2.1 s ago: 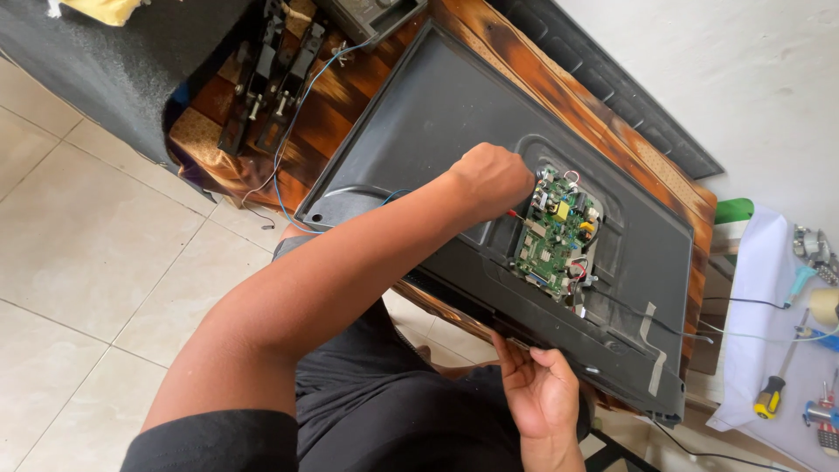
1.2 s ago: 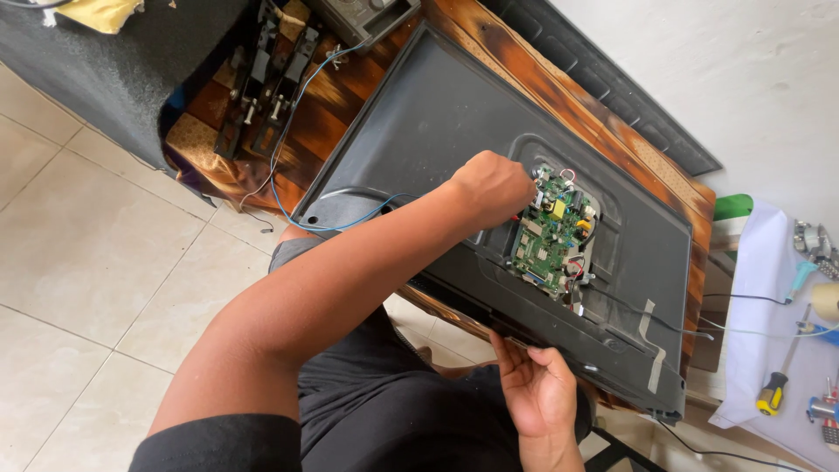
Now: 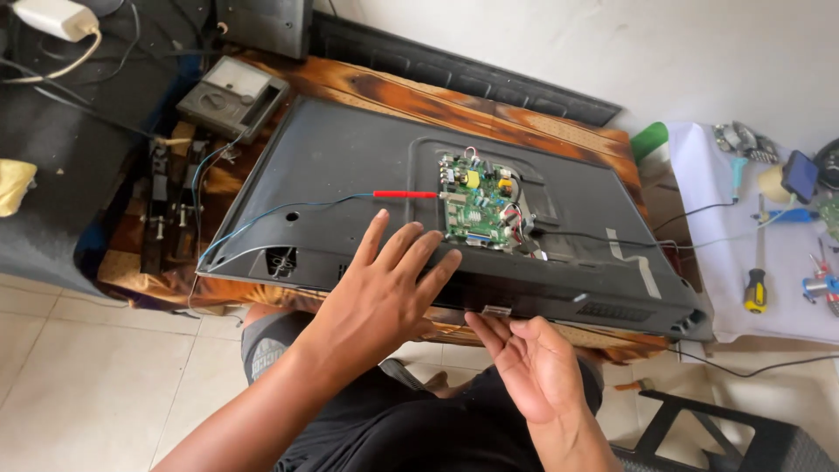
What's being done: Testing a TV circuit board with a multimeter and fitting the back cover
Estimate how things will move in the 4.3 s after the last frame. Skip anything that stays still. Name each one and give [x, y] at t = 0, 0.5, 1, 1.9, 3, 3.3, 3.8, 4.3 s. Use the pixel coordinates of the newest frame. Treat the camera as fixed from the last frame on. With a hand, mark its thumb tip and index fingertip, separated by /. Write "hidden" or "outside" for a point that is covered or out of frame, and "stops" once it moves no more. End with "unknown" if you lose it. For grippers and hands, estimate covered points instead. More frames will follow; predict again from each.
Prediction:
black flat-screen TV: [452, 216] [512, 213] [531, 187] [584, 138] [583, 136] [586, 130] [563, 131] [549, 133]
left hand: [442, 327]/[455, 253] [472, 280]/[488, 220] [505, 218]/[511, 148] [533, 167]/[517, 71] [518, 159]/[522, 73] [527, 161]/[524, 71] [497, 168]/[525, 66] [484, 171]/[519, 73]
right hand: [513, 330]/[506, 319] [545, 301]/[558, 310] [589, 268]/[559, 233] [769, 279]/[746, 227] [670, 293]/[656, 255] [672, 278]/[700, 251] [598, 187]/[627, 131] [590, 188]/[607, 137]

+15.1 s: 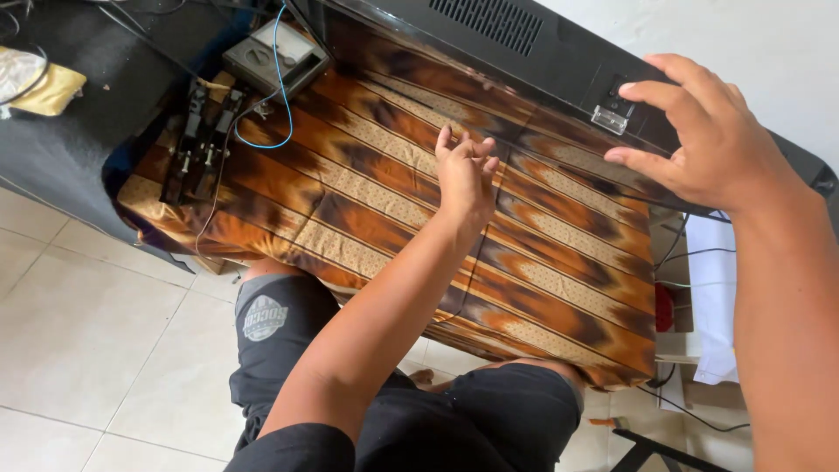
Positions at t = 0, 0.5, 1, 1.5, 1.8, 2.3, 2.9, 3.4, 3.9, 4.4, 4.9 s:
black flat-screen TV: [570, 85] [571, 86] [575, 92] [574, 108] [575, 102] stops
left hand: [483, 150]/[448, 127] [486, 142]/[449, 118] [491, 366]/[502, 367] [403, 367]/[398, 364] stops

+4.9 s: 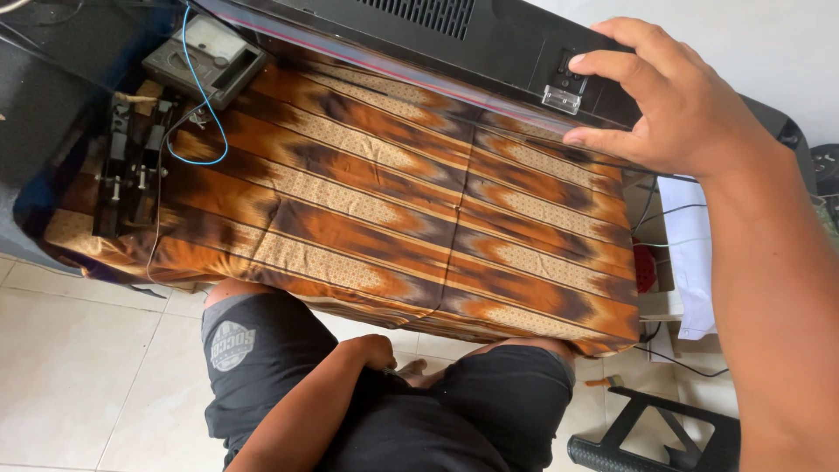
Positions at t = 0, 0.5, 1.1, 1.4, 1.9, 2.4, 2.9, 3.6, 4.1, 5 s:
black flat-screen TV: [524, 69] [522, 71] [522, 72] [521, 72] [523, 72] [523, 74] [524, 77] [519, 81] [517, 85] [523, 65]
left hand: [393, 367]/[383, 366] [395, 368]/[384, 363] [395, 369]/[383, 362] [393, 370]/[382, 365] [393, 369]/[383, 367] [394, 369]/[382, 367] [394, 369]/[383, 365] [395, 369]/[385, 367] [414, 367]/[406, 368] [433, 378]/[425, 377]
right hand: [575, 139]/[582, 64] [575, 141]/[583, 64] [576, 143]/[583, 66] [578, 142]/[580, 68] [575, 138]/[583, 69] [574, 140]/[580, 69] [573, 144]/[581, 70] [572, 150]/[577, 77] [567, 154]/[574, 85] [573, 126]/[585, 54]

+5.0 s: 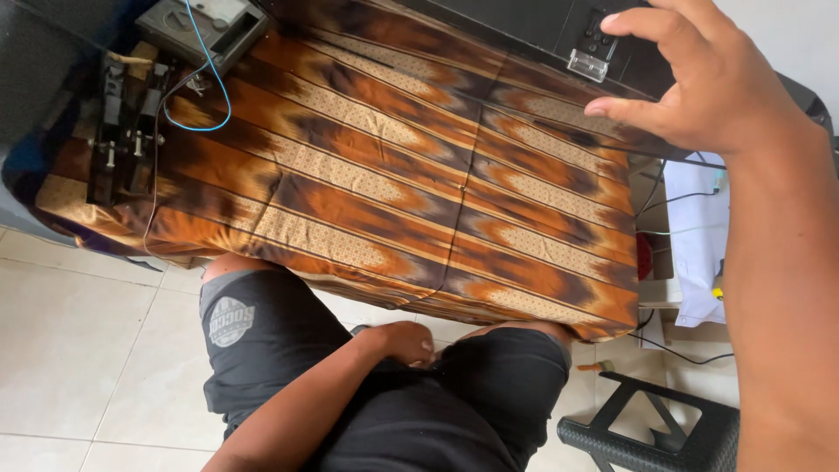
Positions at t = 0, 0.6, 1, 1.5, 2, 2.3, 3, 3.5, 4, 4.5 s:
left hand: [434, 359]/[426, 357] [418, 111]/[383, 93] [426, 105]/[388, 88] [414, 89]/[367, 63] [398, 76]/[327, 50] [436, 91]/[367, 60] [486, 122]/[438, 92] [465, 103]/[424, 58] [463, 186]/[462, 145] [456, 245]/[451, 218]
right hand: [596, 104]/[617, 25] [594, 124]/[607, 39] [592, 125]/[605, 40] [591, 121]/[605, 37] [590, 122]/[603, 38] [589, 121]/[603, 37] [588, 127]/[603, 46] [588, 122]/[610, 40] [594, 118]/[618, 22] [593, 127]/[617, 26]

